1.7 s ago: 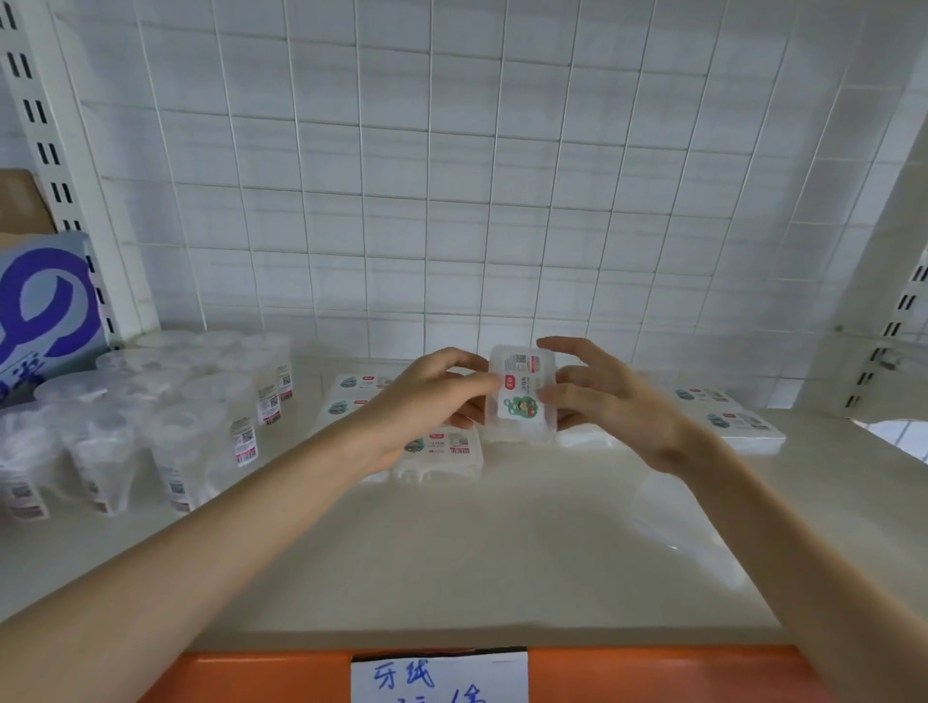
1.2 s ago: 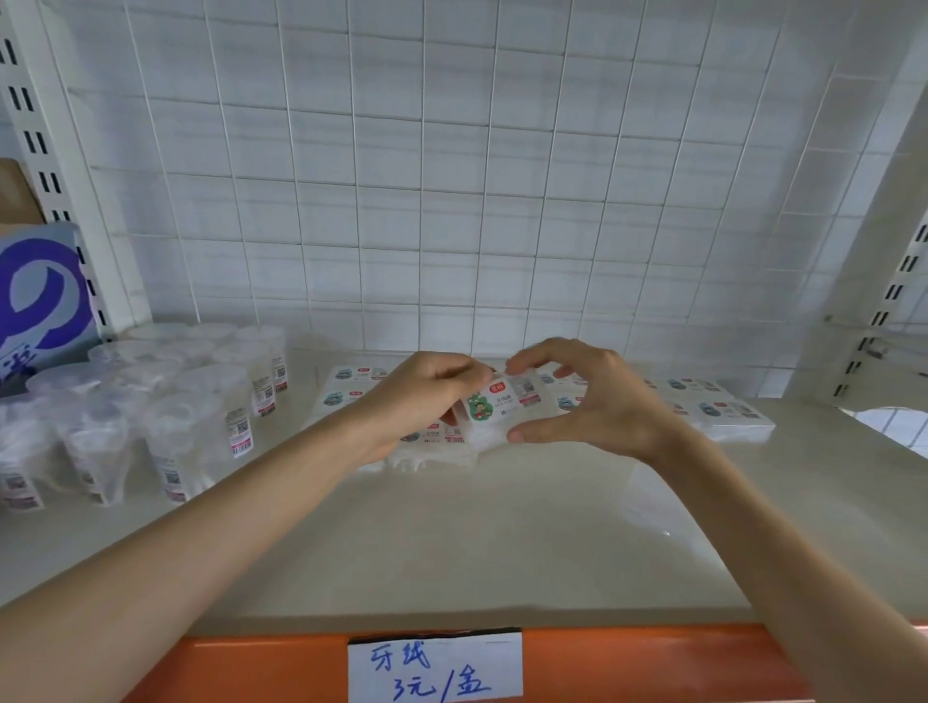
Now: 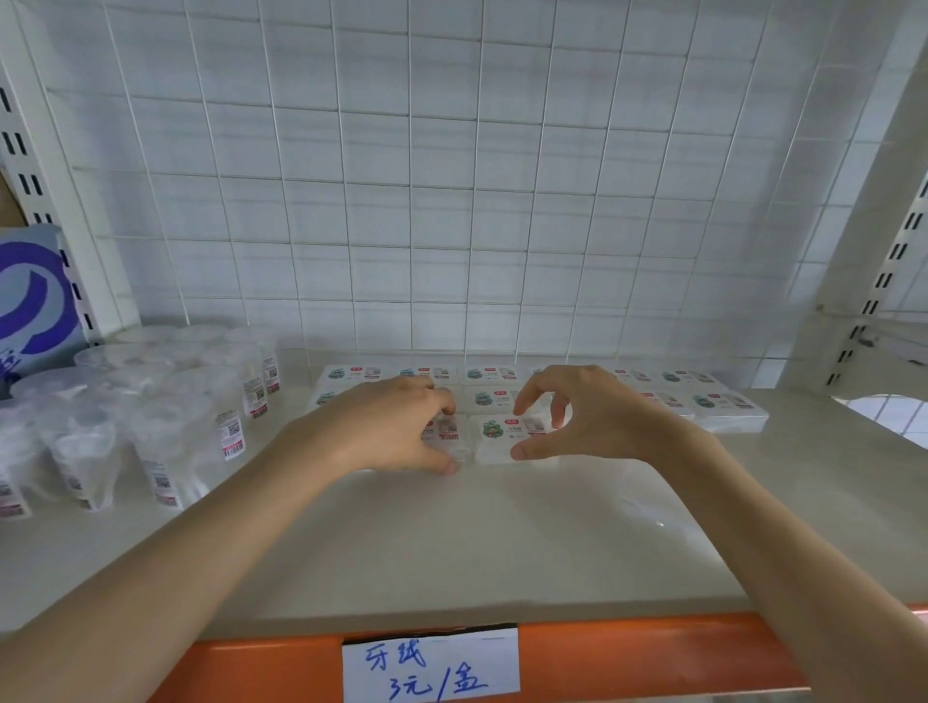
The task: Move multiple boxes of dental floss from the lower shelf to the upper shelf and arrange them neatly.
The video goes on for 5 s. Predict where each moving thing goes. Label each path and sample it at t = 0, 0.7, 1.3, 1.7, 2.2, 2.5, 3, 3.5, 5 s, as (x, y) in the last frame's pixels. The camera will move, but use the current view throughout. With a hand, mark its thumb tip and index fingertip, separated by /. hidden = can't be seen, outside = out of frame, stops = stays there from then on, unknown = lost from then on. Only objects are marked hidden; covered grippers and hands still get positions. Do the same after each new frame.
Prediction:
clear dental floss box: (655, 500) (655, 500) (595, 449) (573, 453) (572, 434) (571, 445) (602, 461) (605, 479) (589, 442)
left hand: (459, 464)/(456, 405) (490, 459)/(492, 385) (604, 426)/(583, 433) (580, 461)/(567, 436) (571, 405)/(564, 426) (579, 441)/(576, 403) (640, 477)/(622, 435) (594, 467)/(616, 446) (639, 523)/(583, 501)
right hand: (510, 449)/(515, 410) (634, 501)/(607, 403) (637, 503)/(605, 402) (648, 435)/(631, 449) (654, 465)/(644, 422) (661, 494)/(629, 417) (660, 477)/(634, 410) (653, 552)/(634, 464) (614, 508)/(600, 421)

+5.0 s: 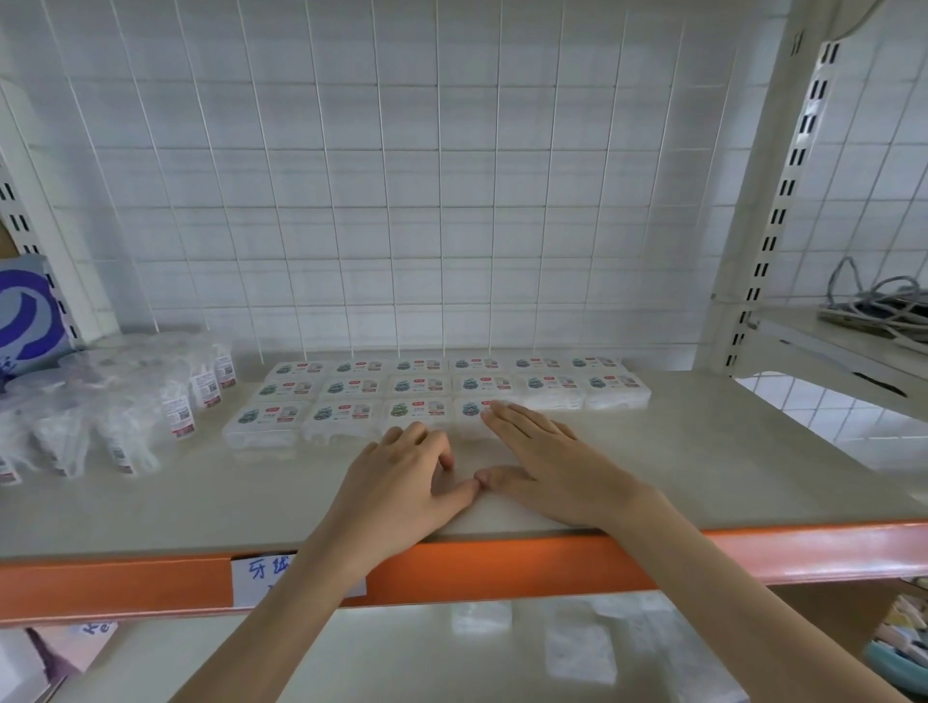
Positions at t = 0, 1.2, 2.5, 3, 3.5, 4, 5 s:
clear dental floss box: (580, 652) (580, 652) (580, 652) (548, 668) outside outside (578, 393)
clear dental floss box: (481, 618) (481, 618) (481, 618) (477, 656) outside outside (495, 403)
left hand: (485, 475)/(454, 463) outside/(501, 677) (492, 643)/(485, 586) (471, 679)/(469, 635) outside outside/(453, 697) (503, 426)/(489, 377)
right hand: (479, 468)/(481, 399) outside/(589, 645) (558, 673)/(543, 628) (543, 683)/(542, 643) outside/(539, 683) outside/(546, 693) (552, 414)/(559, 369)

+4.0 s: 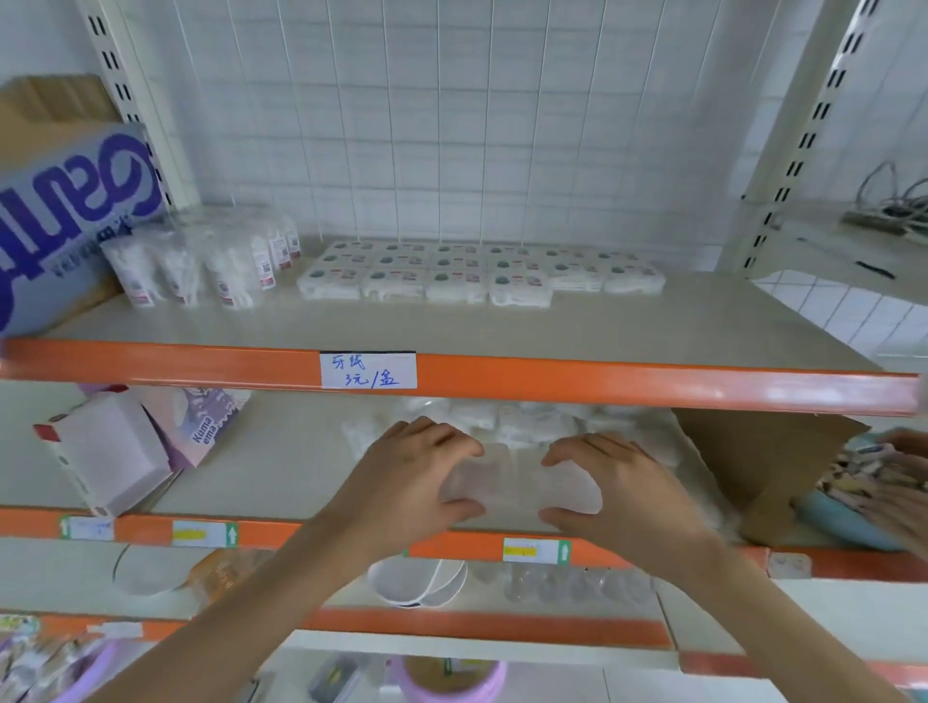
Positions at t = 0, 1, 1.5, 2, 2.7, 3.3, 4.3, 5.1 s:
clear dental floss box: (558, 488) (597, 252) (567, 238) (558, 240) (547, 217) (548, 205) (543, 237) (537, 234)
clear dental floss box: (480, 480) (526, 260) (507, 247) (499, 248) (498, 241) stops
left hand: (483, 514)/(476, 461) (529, 282)/(521, 245) (511, 268)/(497, 236) (508, 262)/(497, 238) (516, 213)/(519, 210) (483, 186)/(492, 213) (516, 227)/(518, 227) (510, 226)/(520, 232)
right hand: (540, 514)/(544, 465) (572, 275)/(582, 241) (546, 252)/(558, 227) (540, 261)/(551, 235) (570, 199)/(569, 197) (576, 214)/(576, 196) (557, 239)/(548, 224) (539, 266)/(546, 229)

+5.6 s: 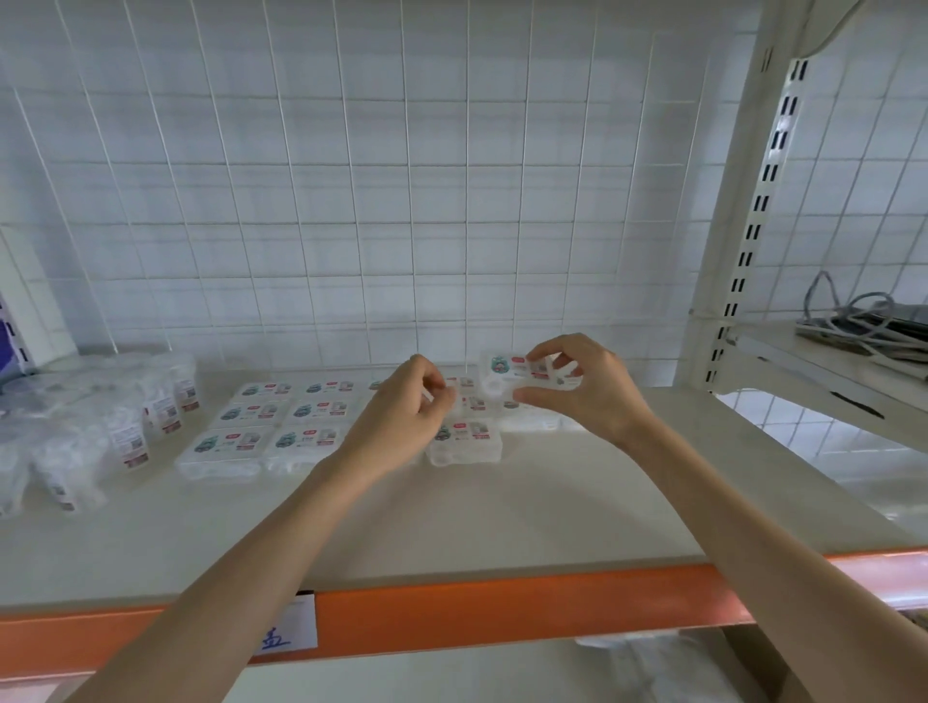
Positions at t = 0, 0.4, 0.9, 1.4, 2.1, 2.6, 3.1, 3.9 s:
clear dental floss box: (519, 375) (538, 422) (542, 435) stops
clear dental floss box: (426, 391) (426, 391) (426, 391) (426, 391) (429, 399) (498, 418) (519, 408) (505, 396)
left hand: (455, 387)/(445, 388) (471, 453)/(474, 439) (468, 450)/(474, 438) (468, 448)/(473, 437) (437, 411)/(423, 374) (509, 450)/(497, 398) (486, 396)/(466, 360) (477, 388)/(480, 371)
right hand: (515, 397)/(527, 363) (538, 445)/(548, 414) (537, 453)/(542, 422) (538, 452)/(537, 418) (532, 439)/(535, 423) (534, 394)/(528, 389) (543, 403)/(543, 373) (541, 403)/(535, 389)

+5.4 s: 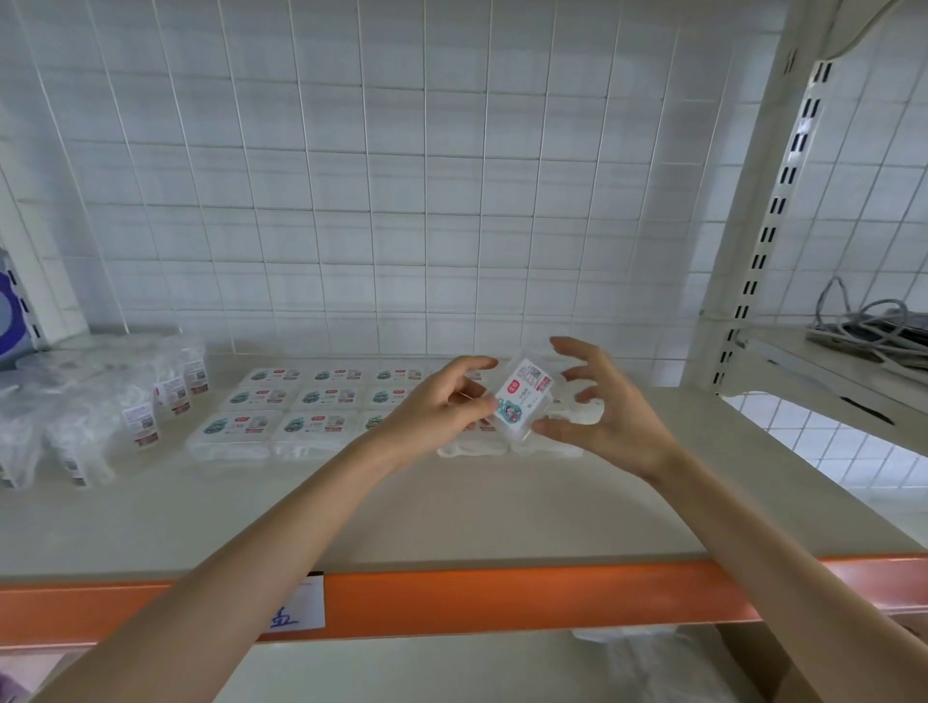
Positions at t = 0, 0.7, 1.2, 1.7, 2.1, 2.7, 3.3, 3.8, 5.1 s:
clear dental floss box: (521, 396) (569, 385) (634, 432) (621, 430) (615, 430) (623, 437) stops
clear dental floss box: hidden hidden hidden hidden hidden hidden hidden (475, 619) (468, 639)
left hand: (494, 399)/(502, 363) (492, 401)/(494, 370) (579, 486)/(558, 426) (576, 484)/(556, 426) (578, 487)/(555, 421) (549, 562)/(502, 466) outside outside/(356, 693) (389, 644)/(387, 596)
right hand: (534, 429)/(547, 349) (561, 411)/(568, 371) (624, 453)/(630, 418) (617, 446)/(614, 414) (612, 450)/(613, 410) (610, 522)/(613, 456) outside outside/(519, 634) (484, 672)/(455, 634)

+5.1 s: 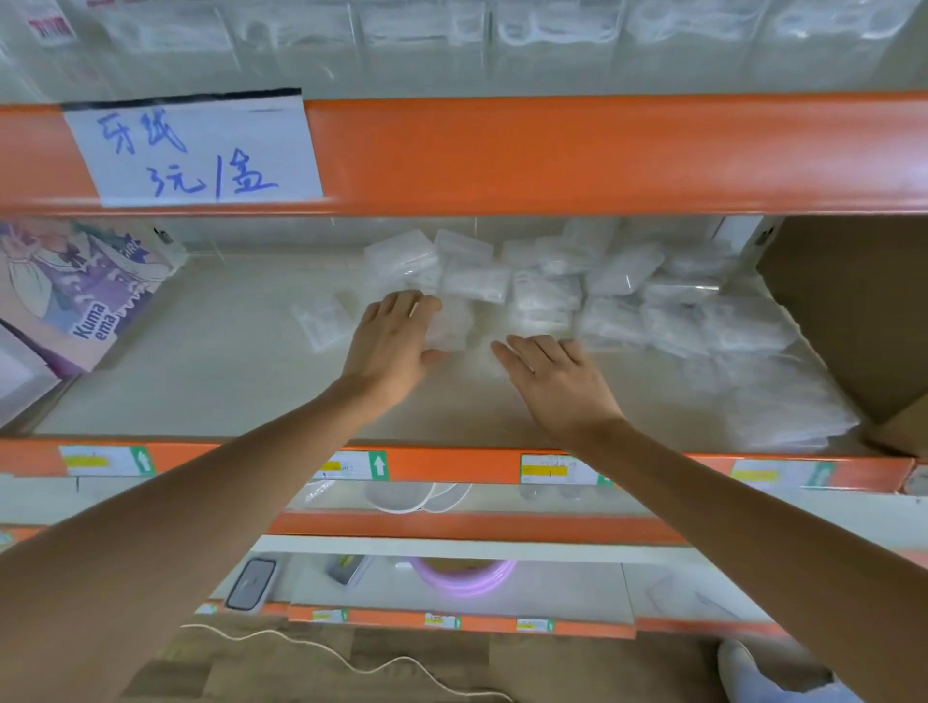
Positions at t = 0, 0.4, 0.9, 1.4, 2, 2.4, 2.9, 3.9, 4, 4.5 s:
clear dental floss box: (439, 328) (433, 376) (413, 394) (365, 429) outside outside outside outside outside outside
clear dental floss box: (525, 348) (515, 373) (521, 405) (498, 454) hidden outside outside outside stops
left hand: (436, 352)/(431, 308) (443, 408)/(422, 357) (411, 428)/(405, 357) (373, 468)/(374, 360) (2, 321)/(52, 30) outside outside outside outside outside
right hand: (539, 382)/(509, 348) (516, 381)/(500, 345) (515, 420)/(505, 370) (484, 475)/(481, 380) (472, 188)/outside outside outside outside outside outside

